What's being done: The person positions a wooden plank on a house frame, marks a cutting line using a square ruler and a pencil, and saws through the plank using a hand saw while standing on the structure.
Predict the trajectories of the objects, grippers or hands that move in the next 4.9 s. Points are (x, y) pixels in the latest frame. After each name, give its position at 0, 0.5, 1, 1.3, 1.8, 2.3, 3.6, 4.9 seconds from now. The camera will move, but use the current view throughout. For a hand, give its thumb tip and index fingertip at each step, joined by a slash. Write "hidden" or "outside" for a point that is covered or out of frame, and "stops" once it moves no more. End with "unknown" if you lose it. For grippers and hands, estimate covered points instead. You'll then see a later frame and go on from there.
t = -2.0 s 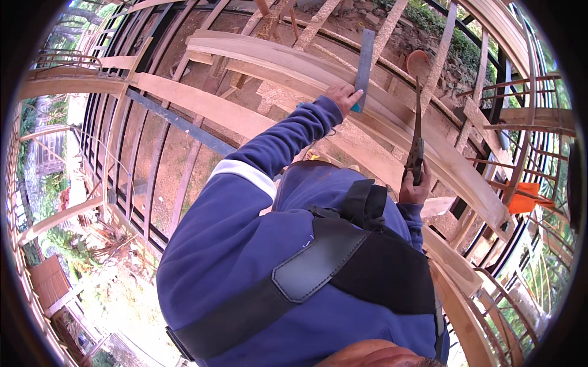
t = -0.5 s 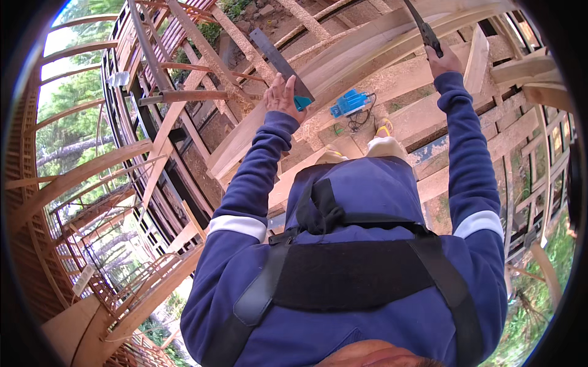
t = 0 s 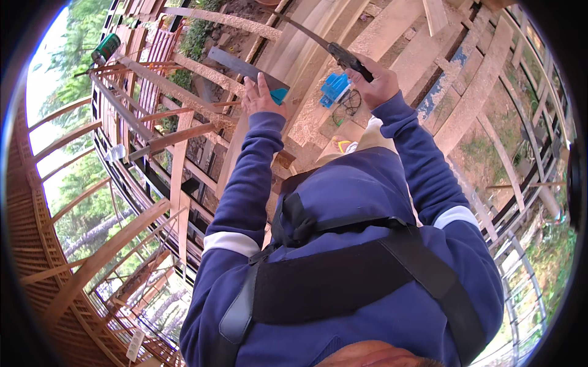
try square with teal handle: (250, 72) (250, 72) (247, 72) (245, 71) (250, 75) (246, 75) (254, 74) (268, 76)
hand saw with dark handle: (321, 41) (450, 86) (322, 38) (322, 37) (321, 35) (318, 35) (321, 36) (323, 36)
right hand: (351, 70)/(353, 55) (446, 131)/(456, 123) (350, 58)/(351, 46) (349, 51)/(350, 49) (350, 49)/(350, 45) (350, 50)/(350, 48) (355, 49)/(355, 41) (356, 49)/(354, 42)

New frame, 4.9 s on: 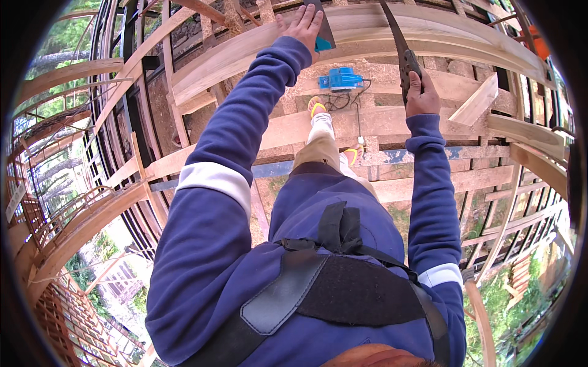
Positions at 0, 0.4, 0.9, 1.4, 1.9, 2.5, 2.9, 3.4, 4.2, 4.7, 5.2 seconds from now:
hand saw with dark handle: (399, 39) (399, 39) (347, 55) (344, 60) (344, 57) (344, 60) (346, 61) (345, 68) (374, 90) (354, 77) (354, 86)
right hand: (411, 71)/(414, 66) (411, 70)/(413, 66) (365, 104)/(370, 92) (359, 109)/(363, 97) (359, 105)/(363, 93) (361, 111)/(364, 98) (363, 112)/(367, 100) (362, 121)/(365, 109) (385, 152)/(393, 136) (371, 127)/(375, 115) (367, 139)/(375, 123)

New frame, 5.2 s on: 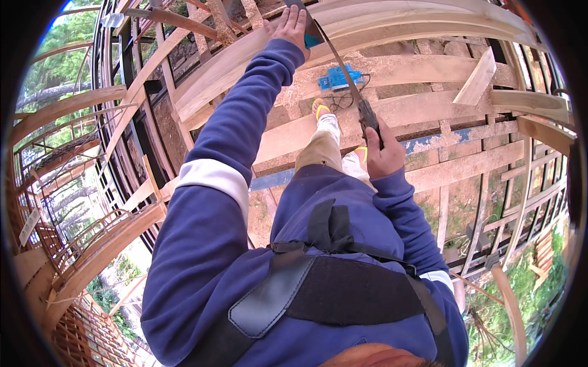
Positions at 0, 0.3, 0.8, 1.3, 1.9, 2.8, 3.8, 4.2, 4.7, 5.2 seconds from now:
try square with teal handle: (309, 22) (308, 22) (307, 24) (309, 22) (308, 22) (270, 15) (228, 42) (250, 20) (251, 16) (243, 17)
hand saw with dark handle: (347, 76) (347, 75) (347, 78) (345, 73) (342, 70) (346, 45) (337, 42) (328, 39) (330, 49) (328, 51)
left hand: (303, 43)/(302, 9) (302, 44)/(300, 10) (303, 42)/(302, 8) (303, 44)/(302, 10) (303, 43)/(302, 9) (263, 35)/(266, 13) (248, 76)/(252, 51) (288, 38)/(289, 15) (303, 12)/(294, 13) (301, 12)/(292, 10)
right hand: (369, 127)/(375, 110) (368, 129)/(373, 114) (369, 131)/(373, 118) (365, 123)/(368, 110) (364, 118)/(366, 106) (366, 96)/(371, 82) (359, 97)/(363, 79) (352, 87)/(357, 69) (350, 91)/(355, 76) (347, 97)/(355, 78)

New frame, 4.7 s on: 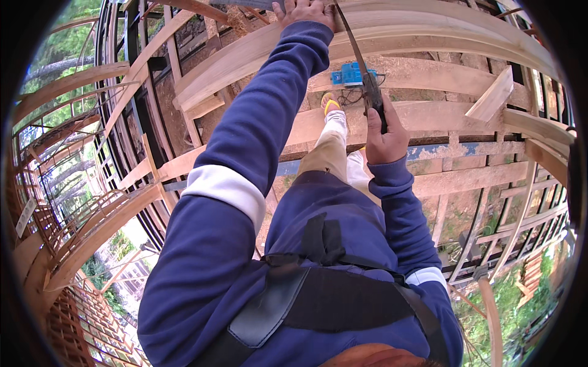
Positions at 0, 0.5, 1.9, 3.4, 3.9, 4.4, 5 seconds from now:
hand saw with dark handle: (358, 56) (356, 59) (361, 46) (361, 62) (358, 55) (356, 41) (358, 59)
right hand: (373, 109)/(380, 91) (370, 115)/(381, 95) (368, 96)/(377, 78) (366, 113)/(377, 96) (364, 106)/(375, 88) (361, 98)/(372, 81) (363, 112)/(374, 93)

